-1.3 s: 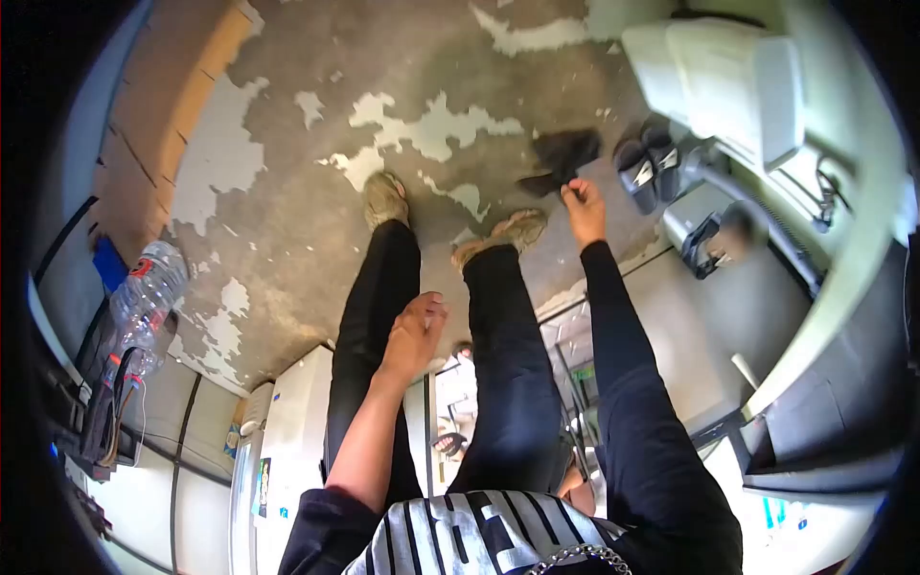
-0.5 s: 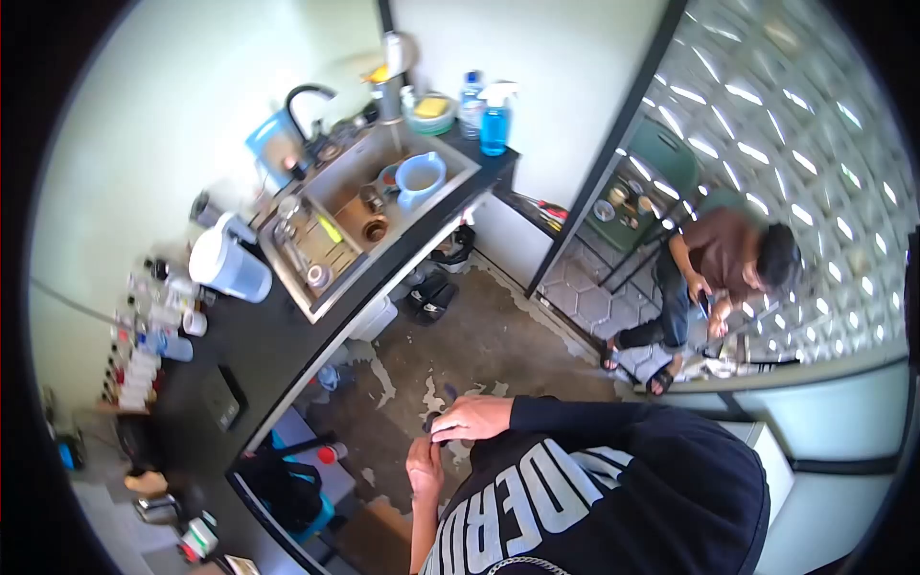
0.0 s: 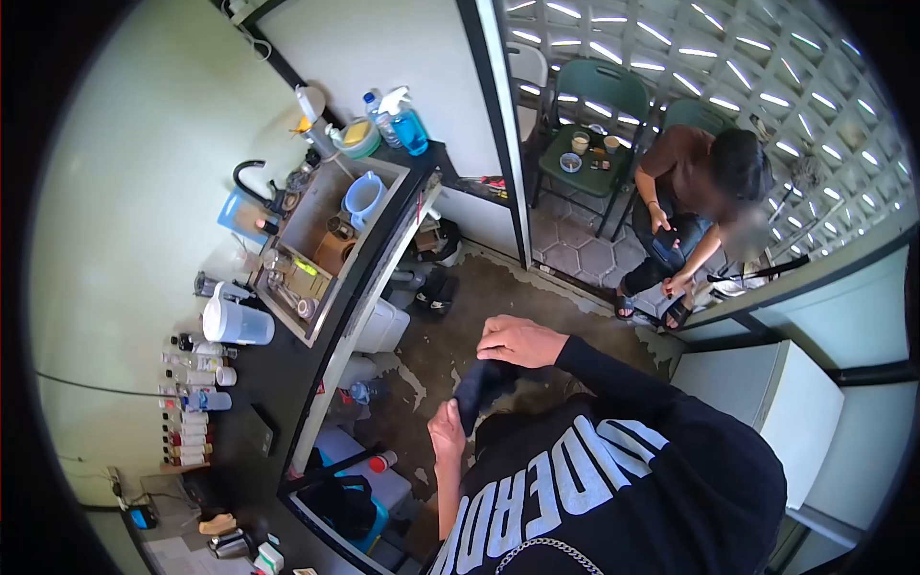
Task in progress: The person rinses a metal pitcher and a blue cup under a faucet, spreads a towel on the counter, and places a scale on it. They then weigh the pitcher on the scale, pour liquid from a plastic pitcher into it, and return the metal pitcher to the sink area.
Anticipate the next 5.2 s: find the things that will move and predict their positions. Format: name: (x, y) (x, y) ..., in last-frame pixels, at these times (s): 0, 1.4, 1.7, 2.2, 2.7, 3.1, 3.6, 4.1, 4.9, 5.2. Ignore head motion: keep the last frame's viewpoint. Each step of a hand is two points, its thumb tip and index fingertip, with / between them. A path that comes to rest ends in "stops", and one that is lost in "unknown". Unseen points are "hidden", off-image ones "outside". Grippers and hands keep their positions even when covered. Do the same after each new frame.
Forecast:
dark cloth towel: (482, 385) (336, 207) (336, 207) (324, 233) (338, 217) (318, 197) stops
small metal pitcher: (339, 227) (339, 227) (339, 227) (339, 227) (339, 227) (339, 227) (357, 237) (314, 221) (298, 214) (298, 208)
left hand: (449, 402)/(448, 413) (371, 260)/(347, 245) (366, 252)/(352, 242) (347, 246)/(343, 242) (366, 238)/(363, 240) (361, 239)/(355, 247) (313, 256)/(321, 258) (302, 245)/(310, 244) (304, 217)/(318, 223) (303, 210)/(320, 213)
right hand: (485, 357)/(483, 353) (368, 231)/(373, 199) (364, 224)/(374, 197) (363, 206)/(367, 203) (380, 207)/(390, 198) (335, 174)/(335, 170) (363, 253)/(370, 251) (321, 220)/(325, 227) (288, 178)/(287, 175) (277, 190)/(276, 186)

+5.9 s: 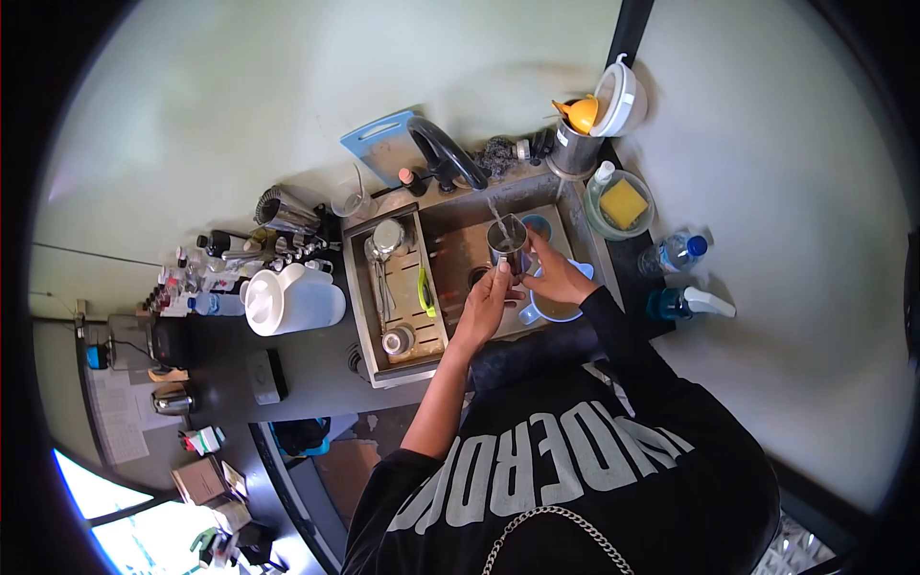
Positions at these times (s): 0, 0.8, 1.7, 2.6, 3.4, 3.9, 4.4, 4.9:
small metal pitcher: (507, 239) (498, 222) (493, 240) (502, 236) (491, 242) (496, 226) (494, 227) (490, 278)
left hand: (502, 265)/(519, 277) (487, 277)/(471, 254) (490, 297)/(467, 269) (477, 330)/(474, 316) (486, 342)/(485, 328) (534, 265)/(502, 244) (535, 219)/(502, 239) (509, 235)/(497, 239)
right hand: (523, 278)/(521, 233) (492, 242)/(517, 199) (483, 261)/(502, 223) (493, 260)/(514, 228) (484, 265)/(496, 227) (499, 245)/(510, 203) (481, 258)/(498, 226) (484, 256)/(497, 229)

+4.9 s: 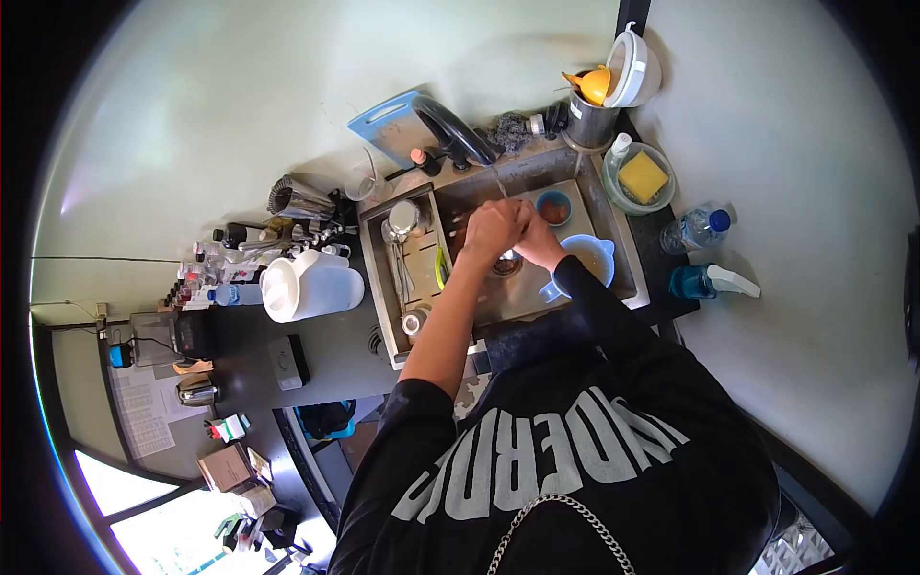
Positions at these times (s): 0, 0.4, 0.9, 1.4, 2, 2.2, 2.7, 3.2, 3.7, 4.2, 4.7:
small metal pitcher: (507, 256) (504, 208) (509, 218) (526, 213) (522, 205) (511, 211) (508, 202) (520, 200) (490, 212) (525, 206) (515, 208)
left hand: (524, 212)/(513, 216) (493, 216)/(497, 219) (485, 206)/(501, 211) (529, 201)/(516, 187) (522, 206)/(498, 198) (479, 194)/(503, 216) (483, 211)/(477, 200) (502, 209)/(517, 200) (527, 210)/(509, 214) (511, 187)/(517, 198) (501, 215)/(488, 208)
right hand: (501, 233)/(514, 205) (491, 216)/(509, 197) (497, 208)/(502, 195) (540, 189)/(512, 204) (524, 200)/(525, 206) (530, 186)/(513, 207) (502, 221)/(521, 182) (532, 222)/(533, 176) (499, 235)/(504, 195) (519, 227)/(533, 176) (517, 232)/(517, 182)

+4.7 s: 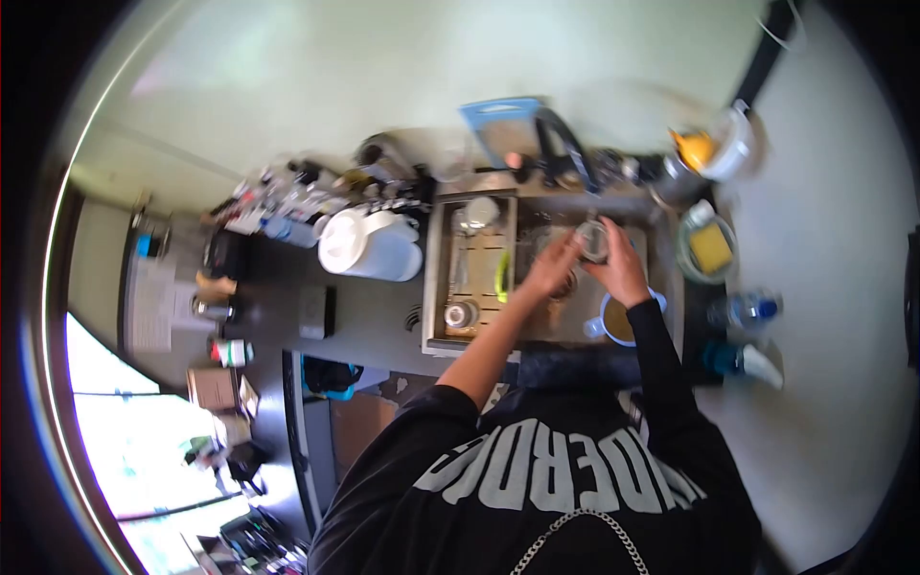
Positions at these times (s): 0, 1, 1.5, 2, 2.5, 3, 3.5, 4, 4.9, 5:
small metal pitcher: (592, 240) (522, 253) (498, 292) (488, 289) (475, 307) (501, 293) (530, 313) (488, 290) (468, 313) (472, 312)
blue plastic measuring jug: (627, 318) (627, 318) (627, 318) (630, 313) (600, 288) (584, 273) stops
green-handled scissors: (503, 276) (503, 276) (503, 276) (503, 276) (503, 276) (503, 276) (503, 276) (503, 276) (503, 276) (481, 275)
left hand: (579, 242)/(565, 231) (504, 259)/(522, 273) (522, 313)/(488, 283) (513, 311)/(476, 277) (501, 328)/(466, 291) (524, 314)/(496, 281) (526, 308)/(550, 321) (478, 314)/(485, 310) (481, 331)/(461, 295) (484, 332)/(463, 297)
right hand: (588, 263)/(603, 217) (648, 261)/(643, 253) (608, 285)/(599, 285) (616, 321)/(597, 326) (582, 309)/(580, 316) (562, 302)/(556, 297) (548, 305)/(552, 303) (510, 295)/(522, 302) (493, 266)/(495, 265) (489, 277)/(487, 275)

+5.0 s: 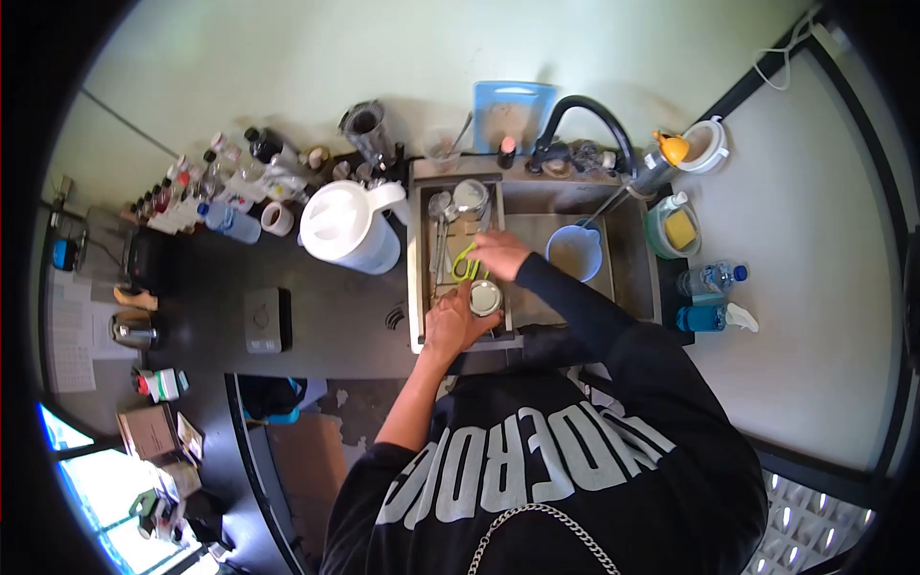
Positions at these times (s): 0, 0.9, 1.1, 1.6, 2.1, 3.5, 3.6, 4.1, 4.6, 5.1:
small metal pitcher: (484, 298) (477, 279) (474, 241) (475, 231) stops
green-handled scissors: (467, 262) (519, 183) (680, 125) (696, 113) (671, 131) (676, 146) stops
left hand: (497, 318)/(466, 284) (505, 300)/(472, 265) (503, 261)/(469, 229) (495, 252)/(459, 227) (512, 335)/(501, 316) (519, 285)/(529, 257) (559, 284)/(538, 260) (593, 324)/(586, 312) (469, 528)/(465, 506) outside
right hand: (479, 264)/(474, 261) (525, 203)/(527, 183) (686, 142)/(696, 118) (707, 113)/(704, 101) (681, 125)/(669, 104) (547, 303)/(542, 266) (562, 304)/(545, 262) (608, 298)/(581, 278) (408, 499)/(381, 482) outside

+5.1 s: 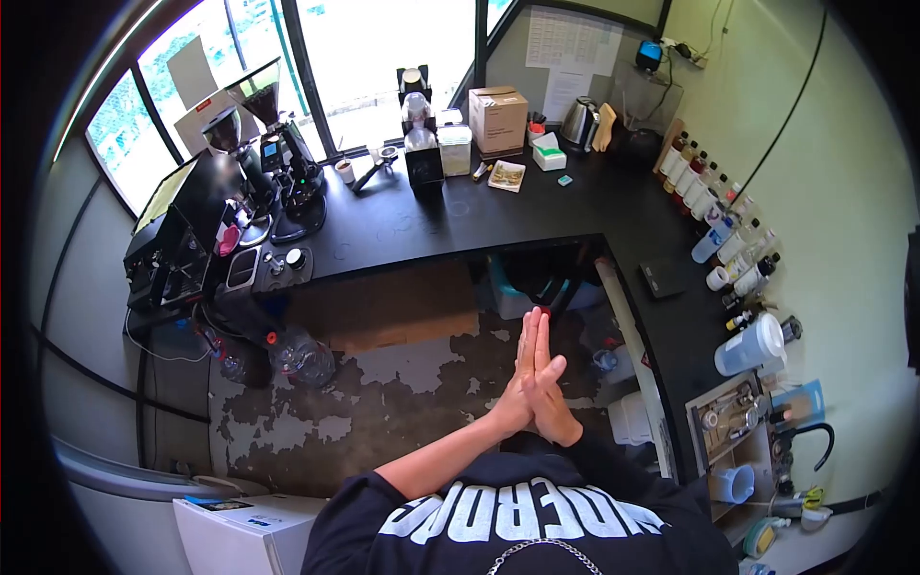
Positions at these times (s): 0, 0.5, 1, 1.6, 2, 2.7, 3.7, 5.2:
dark cloth towel: (693, 503) (693, 503) (693, 503) (693, 503) (693, 503) (702, 472) (660, 351) (722, 356)
left hand: (552, 355)/(521, 306) (533, 258)/(523, 235) (484, 146)/(502, 138) (551, 288)/(581, 281) (548, 377)/(566, 362) (684, 424)/(682, 422) (686, 328)/(704, 337) (723, 304)/(764, 325)
right hand: (531, 370)/(542, 317) (535, 239)/(540, 218) (505, 143)/(487, 134) (601, 291)/(582, 269) (687, 461)/(688, 466) (728, 489)/(729, 478) (629, 309)/(639, 292) (710, 370)/(734, 374)

